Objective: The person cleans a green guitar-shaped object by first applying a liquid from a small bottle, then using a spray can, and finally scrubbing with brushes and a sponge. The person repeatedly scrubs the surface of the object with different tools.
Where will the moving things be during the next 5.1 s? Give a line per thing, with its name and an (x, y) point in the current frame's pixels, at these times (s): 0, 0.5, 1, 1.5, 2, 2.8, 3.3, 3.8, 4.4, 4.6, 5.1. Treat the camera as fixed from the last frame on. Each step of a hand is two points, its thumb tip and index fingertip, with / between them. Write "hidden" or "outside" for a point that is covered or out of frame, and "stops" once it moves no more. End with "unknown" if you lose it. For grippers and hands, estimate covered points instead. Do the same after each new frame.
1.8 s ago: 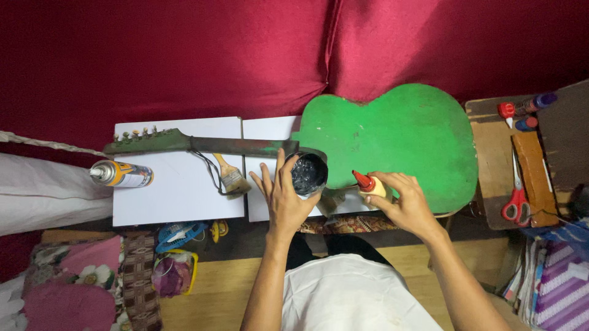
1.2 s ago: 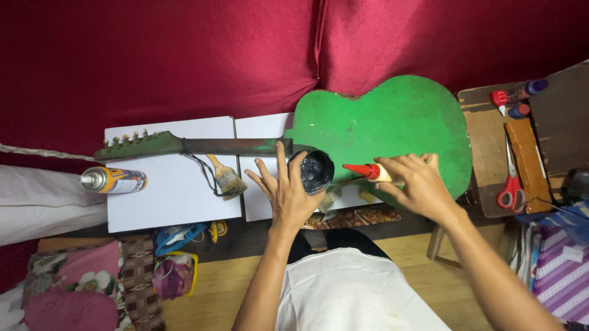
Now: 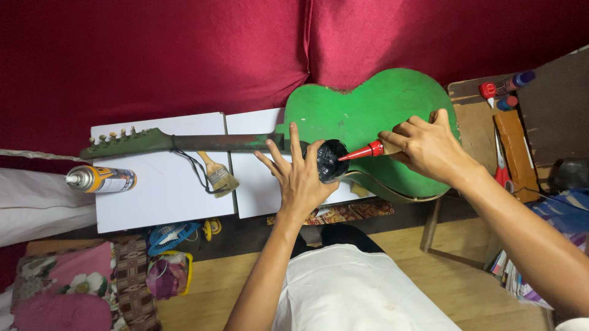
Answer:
small black cup: (329, 160) (331, 160) (307, 166) (225, 212) (190, 205) (185, 214) stops
small squeeze bottle with red nozzle: (383, 147) (385, 146) (359, 145) (279, 189) (265, 171) (258, 184) stops
orange and silver spray can: (102, 180) (102, 180) (102, 180) (102, 180) (102, 180) (106, 191) (295, 223) (448, 204) (490, 156) (403, 160) (371, 161)
left hand: (337, 184)/(322, 142) (339, 184)/(324, 142) (325, 184)/(291, 149) (248, 215)/(205, 210) (211, 212)/(169, 202) (132, 187)/(76, 194) (288, 258)/(258, 202) (350, 202)/(339, 161) (347, 189)/(337, 160) stops
right hand: (393, 158)/(384, 136) (395, 156)/(384, 135) (360, 161)/(358, 132) (273, 198)/(278, 182) (262, 179)/(265, 161) (219, 250)/(227, 219) (288, 210)/(302, 178) (435, 185)/(456, 169) (480, 121)/(506, 108) (379, 151)/(383, 124) (356, 163)/(352, 137)

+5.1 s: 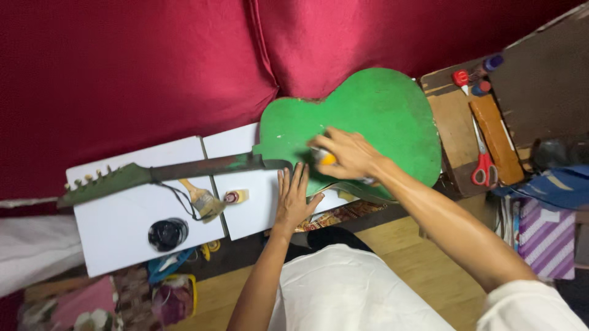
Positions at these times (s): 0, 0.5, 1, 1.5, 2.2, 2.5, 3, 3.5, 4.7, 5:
green guitar: (333, 136) (333, 136) (333, 136) (333, 136) (333, 136) (333, 136) (333, 136) (333, 136) (316, 148) (320, 147)
small black cup: (167, 234) (167, 234) (167, 234) (167, 234) (156, 239) (180, 232) (172, 239) (114, 253) (79, 255) (79, 255)
orange and silver spray can: (339, 164) (373, 217) (428, 232) (364, 181) (260, 246) (223, 271) (211, 265) (146, 235) (111, 237) (111, 237)
left hand: (323, 194)/(305, 166) (332, 197)/(334, 171) (334, 201)/(337, 175) (276, 218)/(269, 201) (183, 255)/(132, 243) (193, 241)/(163, 222) (186, 252)/(156, 228) (145, 252)/(100, 250) (296, 193)/(283, 203) (299, 188)/(289, 193)
right hand: (323, 167)/(316, 143) (356, 217)/(366, 194) (421, 211)/(440, 202) (345, 159)/(360, 137) (251, 226)/(259, 202) (205, 261)/(209, 236) (192, 268)/(191, 238) (128, 259)/(132, 225) (390, 201)/(374, 198) (388, 201)/(380, 203)

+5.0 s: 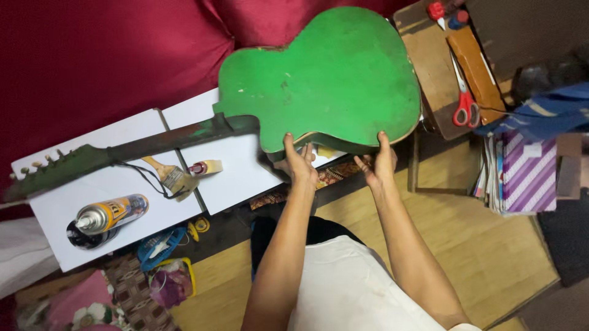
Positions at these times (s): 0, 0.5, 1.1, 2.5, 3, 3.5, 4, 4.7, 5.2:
green guitar: (304, 90) (311, 85) (303, 90) (297, 79) stops
small squeeze bottle with red nozzle: (206, 168) (206, 168) (206, 168) (206, 168) (206, 168) (198, 163) (83, 199) (56, 216) (54, 218)
yellow sponge: (327, 151) (343, 167) (367, 191) (331, 93) (290, 84) (228, 115) (163, 133) (92, 167) (95, 172)
wide white-handled paintbrush: hidden hidden hidden (249, 175) (244, 176) (228, 177) (228, 177) (228, 177) (249, 156)
left hand: (289, 136)/(282, 147) (285, 132)/(287, 137) (288, 140)/(279, 156) (268, 191)/(228, 185) (249, 192)/(227, 187) (202, 166)/(190, 156) (66, 208)/(59, 205) (51, 217)/(41, 217) (79, 236)/(64, 242)
right hand: (383, 135)/(377, 141) (318, 151)/(336, 137) (377, 222)/(381, 184) (324, 132)/(339, 94) (295, 118)/(306, 80) (245, 148)/(252, 112) (182, 156)/(184, 125) (127, 159)/(99, 150) (261, 156)/(287, 149)

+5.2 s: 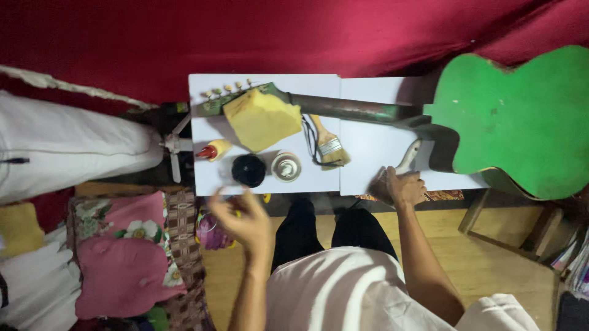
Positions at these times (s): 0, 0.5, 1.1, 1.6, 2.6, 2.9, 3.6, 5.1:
wide white-handled paintbrush: (398, 171) (385, 191) (469, 160) (508, 160) outside outside outside (561, 210)
wooden paintbrush with red-tipped handle: (329, 144) (316, 138) (322, 145) (374, 154) (474, 140) (452, 109) (486, 114) (463, 184)
left hand: (248, 187)/(230, 185) (330, 138)/(303, 133) (329, 132)/(322, 138) (376, 147)/(370, 144) (468, 154)/(484, 146) (452, 130)/(464, 120) (478, 138)/(496, 113) (458, 199)/(467, 182)
right hand: (389, 170)/(417, 175) (372, 191)/(383, 186) (448, 154)/(451, 149) (491, 161)/(496, 153) (549, 142)/(553, 126) (531, 115)/(534, 107) (574, 126)/(578, 112) (512, 208)/(514, 200)

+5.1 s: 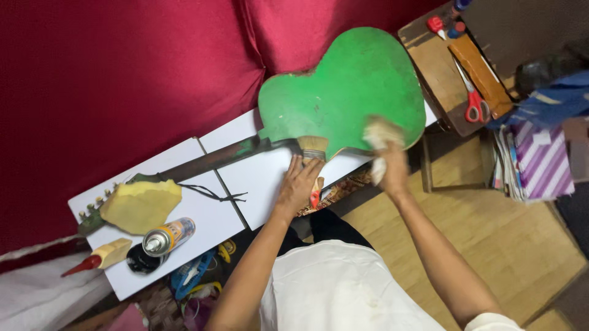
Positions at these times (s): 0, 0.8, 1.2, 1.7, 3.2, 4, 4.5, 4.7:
wide white-handled paintbrush: (381, 143) (388, 165) (401, 143) (377, 98) (293, 112) (272, 155) (301, 160) (279, 160)
wooden paintbrush with red-tipped handle: (314, 163) (315, 160) (320, 146) (302, 132) (237, 155) (237, 130) (251, 135) (260, 137)
left hand: (319, 176)/(319, 158) (326, 175)/(323, 158) (329, 159)/(327, 144) (312, 145)/(307, 129) (245, 158)/(236, 144) (242, 127)/(245, 116) (258, 145)/(256, 128) (264, 146)/(264, 129)
right hand: (375, 155)/(373, 148) (382, 178)/(381, 167) (390, 163)/(386, 155) (387, 111)/(379, 105) (293, 138)/(285, 131) (265, 170)/(264, 167) (292, 172)/(293, 166) (276, 174)/(278, 167)

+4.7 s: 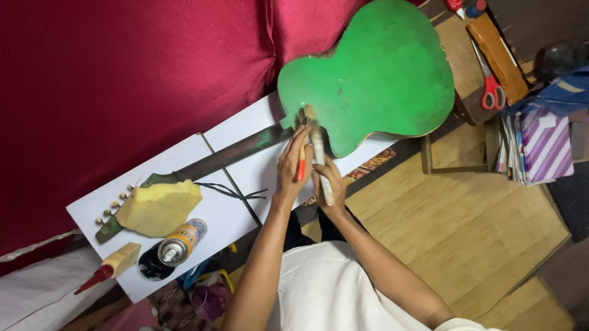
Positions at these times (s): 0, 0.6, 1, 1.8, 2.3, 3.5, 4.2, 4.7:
wide white-handled paintbrush: (319, 158) (360, 180) (369, 187) (474, 166) (501, 130) (426, 37) (420, 45) (379, 53)
wooden paintbrush with red-tipped handle: (305, 136) (318, 143) (329, 154) (385, 147) (386, 146) (332, 88) (322, 88) (299, 80)
left hand: (309, 146)/(310, 128) (323, 150)/(325, 133) (331, 160)/(330, 144) (392, 158)/(394, 143) (393, 158)/(396, 143) (340, 102)/(340, 83) (332, 104)/(333, 88) (308, 98)/(309, 77)
right hand: (316, 173)/(318, 166) (358, 190)/(358, 184) (369, 204)/(369, 199) (464, 170)/(463, 167) (483, 140)/(484, 135) (426, 64)/(418, 57) (422, 75)/(413, 63) (382, 81)/(374, 72)

